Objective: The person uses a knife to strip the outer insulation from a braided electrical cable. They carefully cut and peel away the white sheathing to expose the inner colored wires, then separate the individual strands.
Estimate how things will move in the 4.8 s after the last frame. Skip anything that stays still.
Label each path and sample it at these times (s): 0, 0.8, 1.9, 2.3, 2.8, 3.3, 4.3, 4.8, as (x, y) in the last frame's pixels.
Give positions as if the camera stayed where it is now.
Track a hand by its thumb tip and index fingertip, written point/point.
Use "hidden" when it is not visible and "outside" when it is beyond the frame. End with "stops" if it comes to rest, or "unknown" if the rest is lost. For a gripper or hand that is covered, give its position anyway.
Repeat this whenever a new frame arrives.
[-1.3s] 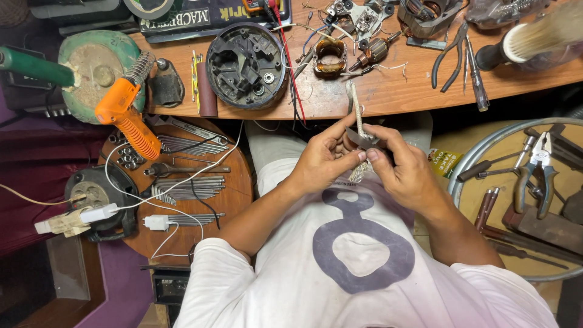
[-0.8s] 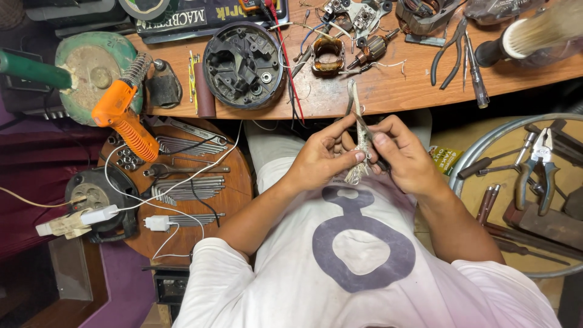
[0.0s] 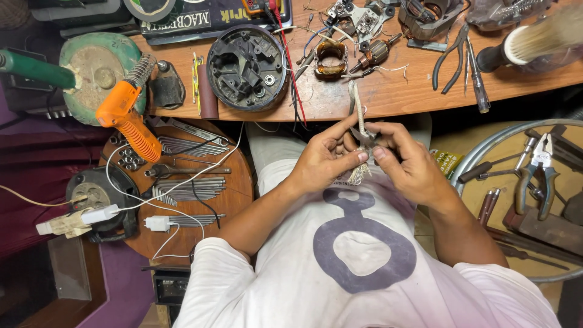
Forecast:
knife with dark flat blade: (367, 141) (371, 139) (367, 139) (365, 139) (367, 140) (366, 135) (392, 128) (392, 135)
left hand: (363, 157)/(358, 115) (361, 155)/(357, 114) (366, 159)/(361, 118) (364, 157)/(365, 124) (367, 160)/(360, 121) (365, 157)/(365, 126) (364, 153)/(365, 113) (363, 150)/(365, 110)
right hand: (378, 148)/(369, 127) (381, 145)/(370, 124) (376, 149)/(370, 125) (367, 144)/(368, 128) (376, 147)/(369, 126) (370, 142)/(369, 128) (378, 138)/(372, 134) (401, 130)/(381, 113)

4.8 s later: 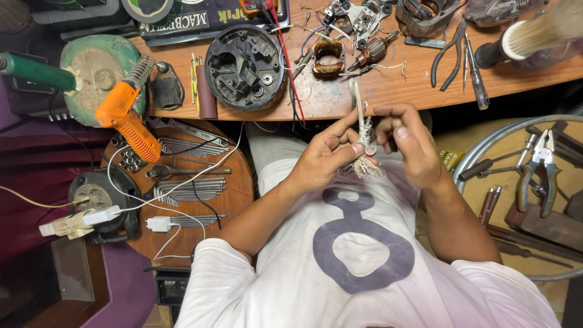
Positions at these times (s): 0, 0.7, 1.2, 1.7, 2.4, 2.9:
white braided electrical cable with frayed end: (363, 129) (360, 128) (359, 129) (358, 129) (353, 128) (345, 133)
knife with dark flat blade: (390, 133) (375, 146) (376, 148) (375, 146) (370, 139) (463, 100)
left hand: (361, 148)/(362, 108) (354, 146)/(358, 117) (355, 149)/(357, 119) (354, 149)/(357, 119) (354, 146)/(354, 113) (341, 152)/(345, 123)
right hand: (398, 128)/(378, 111) (388, 159)/(377, 144) (392, 161)/(380, 147) (391, 158)/(379, 144) (375, 148)/(370, 137) (467, 100)/(468, 84)

